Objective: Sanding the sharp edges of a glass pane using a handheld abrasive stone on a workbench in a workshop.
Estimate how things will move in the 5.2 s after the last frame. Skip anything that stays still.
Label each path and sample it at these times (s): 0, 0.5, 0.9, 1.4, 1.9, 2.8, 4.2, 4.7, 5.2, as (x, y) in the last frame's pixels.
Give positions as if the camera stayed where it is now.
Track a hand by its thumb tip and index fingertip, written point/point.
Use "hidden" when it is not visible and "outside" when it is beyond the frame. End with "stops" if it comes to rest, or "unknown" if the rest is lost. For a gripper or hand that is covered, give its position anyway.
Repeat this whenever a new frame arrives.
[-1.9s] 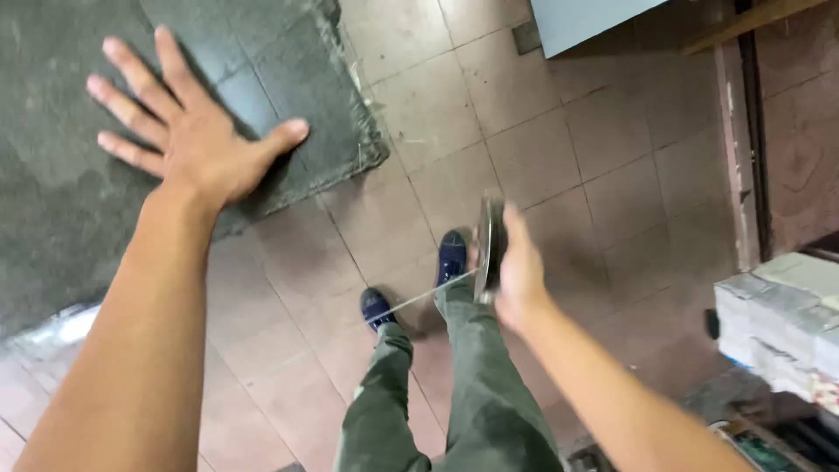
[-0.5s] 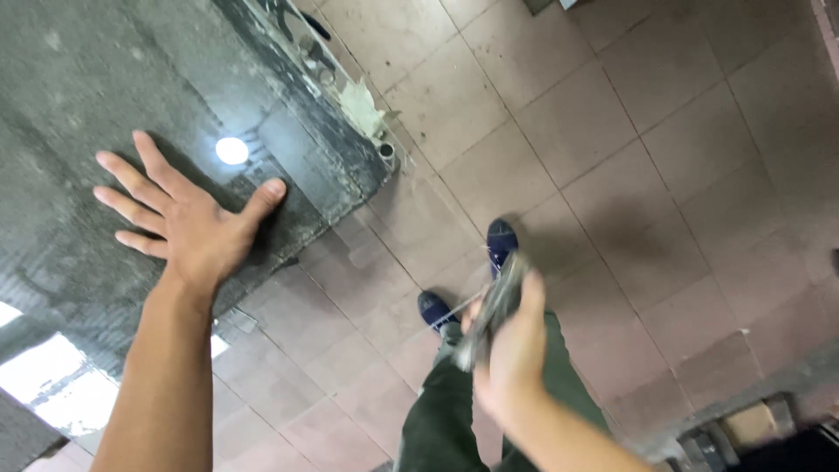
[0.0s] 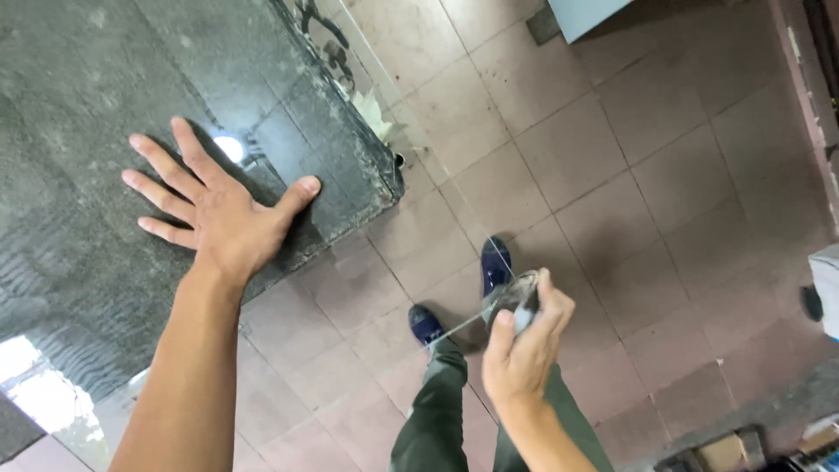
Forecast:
gray half-round abrasive stone: (515, 304) (514, 306) (557, 298) (519, 304) (524, 266) (530, 309) (531, 303) (528, 289) (499, 290)
left hand: (321, 176)/(172, 123) (320, 180)/(169, 125) (323, 176)/(170, 123) (327, 175)/(173, 128) (320, 164)/(181, 119) (330, 173)/(181, 123) (321, 182)/(182, 128) (303, 177)/(190, 124) (293, 190)/(179, 134)
right hand: (507, 316)/(545, 274) (507, 316)/(545, 272) (573, 293)/(575, 257) (535, 300)/(547, 264) (535, 224)/(517, 242) (539, 259)/(505, 295) (538, 268)/(514, 264) (518, 236)/(500, 280) (514, 260)/(494, 259)

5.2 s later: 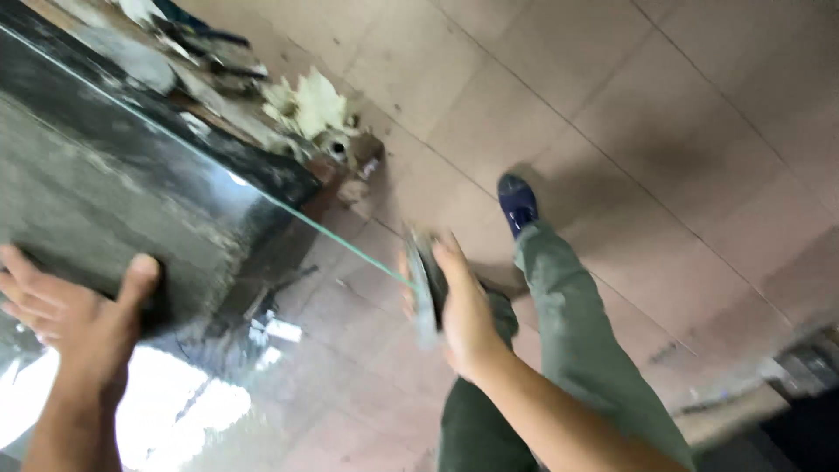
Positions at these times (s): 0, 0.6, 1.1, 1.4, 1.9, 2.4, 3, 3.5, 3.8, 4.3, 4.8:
gray half-round abrasive stone: (426, 288) (443, 267) (437, 258) (440, 277) (439, 272) (435, 264) (437, 279) (439, 279) (433, 271) (464, 317) (423, 328)
left hand: (151, 262)/(5, 256) (156, 258)/(10, 257) (158, 256)/outside (171, 246)/(7, 252) (163, 246)/(44, 260) (148, 242)/(62, 226) (178, 240)/(12, 242) (156, 245)/(85, 230) (158, 251)/(28, 244) (156, 250)/(21, 247) (170, 249)/(24, 251)
right hand: (436, 246)/(412, 252) (477, 235)/(442, 233) (463, 216)/(430, 230) (469, 222)/(425, 256) (454, 225)/(426, 252) (413, 210)/(412, 236) (409, 226)/(414, 276) (410, 227)/(409, 249) (417, 224)/(386, 231) (485, 305)/(452, 277) (469, 285)/(431, 267)

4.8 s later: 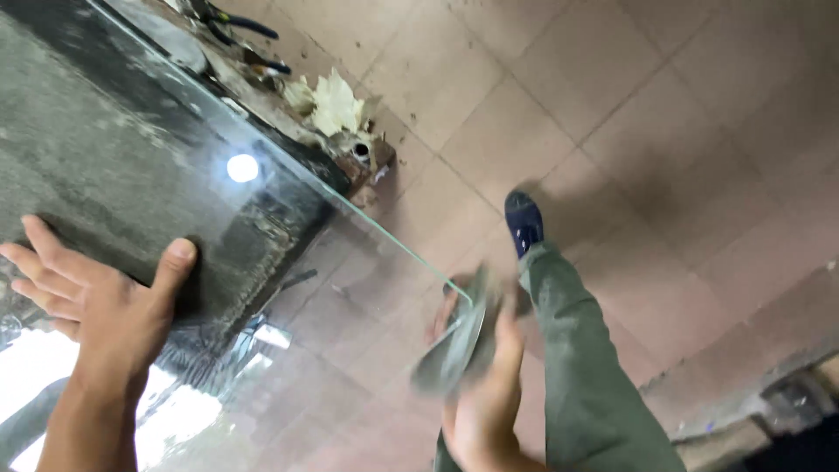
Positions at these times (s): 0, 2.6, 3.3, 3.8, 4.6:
gray half-round abrasive stone: (458, 338) (480, 338) (483, 300) (486, 283) (464, 275)
left hand: (188, 237)/(27, 226) (162, 212)/(93, 203) (203, 219)/(14, 216) (205, 219)/(8, 213) (198, 225)/(24, 218)
right hand: (510, 295)/(468, 274) (456, 270)/(453, 226) (523, 258)/(477, 276) (519, 231)/(484, 258) (468, 280)/(483, 213)

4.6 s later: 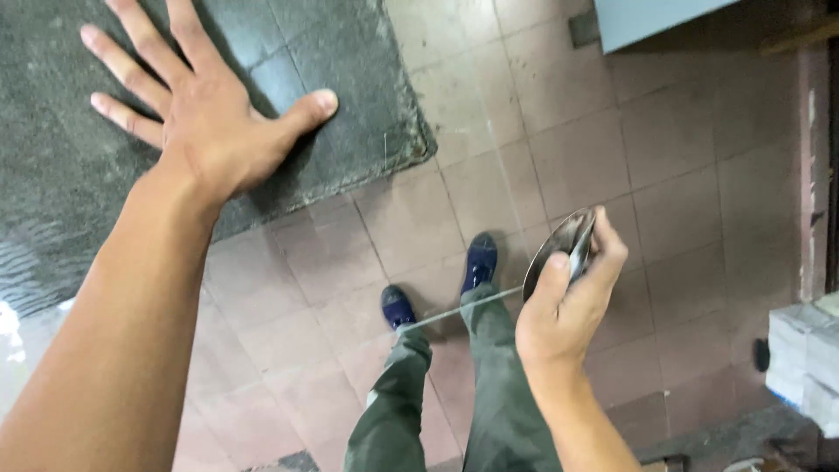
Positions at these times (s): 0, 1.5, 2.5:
gray half-round abrasive stone: (560, 254) (538, 282) (460, 372)
left hand: (338, 103)/outside (334, 100)/outside (305, 93)/outside
right hand: (568, 258)/(598, 214) (545, 235)/(503, 238) (475, 352)/(433, 335)

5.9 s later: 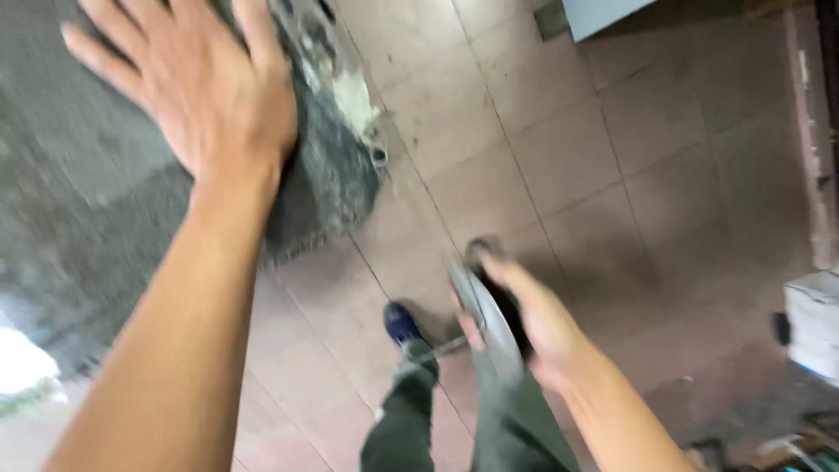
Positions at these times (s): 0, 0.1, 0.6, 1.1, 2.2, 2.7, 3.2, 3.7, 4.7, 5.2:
gray half-round abrasive stone: (489, 319) (508, 341) (505, 331) (489, 304) hidden hidden outside outside outside outside
right hand: (488, 261)/(456, 287) (495, 270)/(465, 308) (503, 282)/(468, 290) (537, 304)/(503, 279) unknown

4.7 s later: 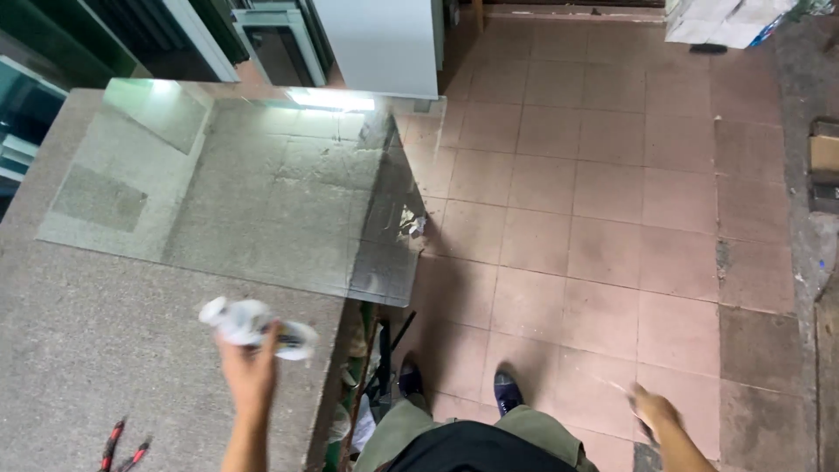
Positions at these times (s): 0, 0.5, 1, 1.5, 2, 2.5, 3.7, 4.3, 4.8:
gray half-round abrasive stone: (645, 420) (532, 360) (408, 335) (388, 329) (394, 313) (384, 315) (407, 317) (394, 318) (391, 317)
plastic water bottle with label: (257, 329) (148, 375) hidden hidden hidden hidden hidden hidden hidden
left hand: (272, 327)/(248, 314) (162, 359)/(145, 371) (327, 219)/(310, 199) (339, 206)/(323, 189) (340, 203)/(322, 186) (339, 200)/(322, 185) (341, 201)/(323, 186) stops
right hand: (630, 381)/(635, 418) (548, 349)/(526, 340) (427, 320)/(414, 315) (409, 326)/(400, 318) (418, 306)/(413, 300) (410, 307)/(402, 302) (432, 284)/(421, 287) (416, 301)/(405, 300) (417, 307)/(399, 308)

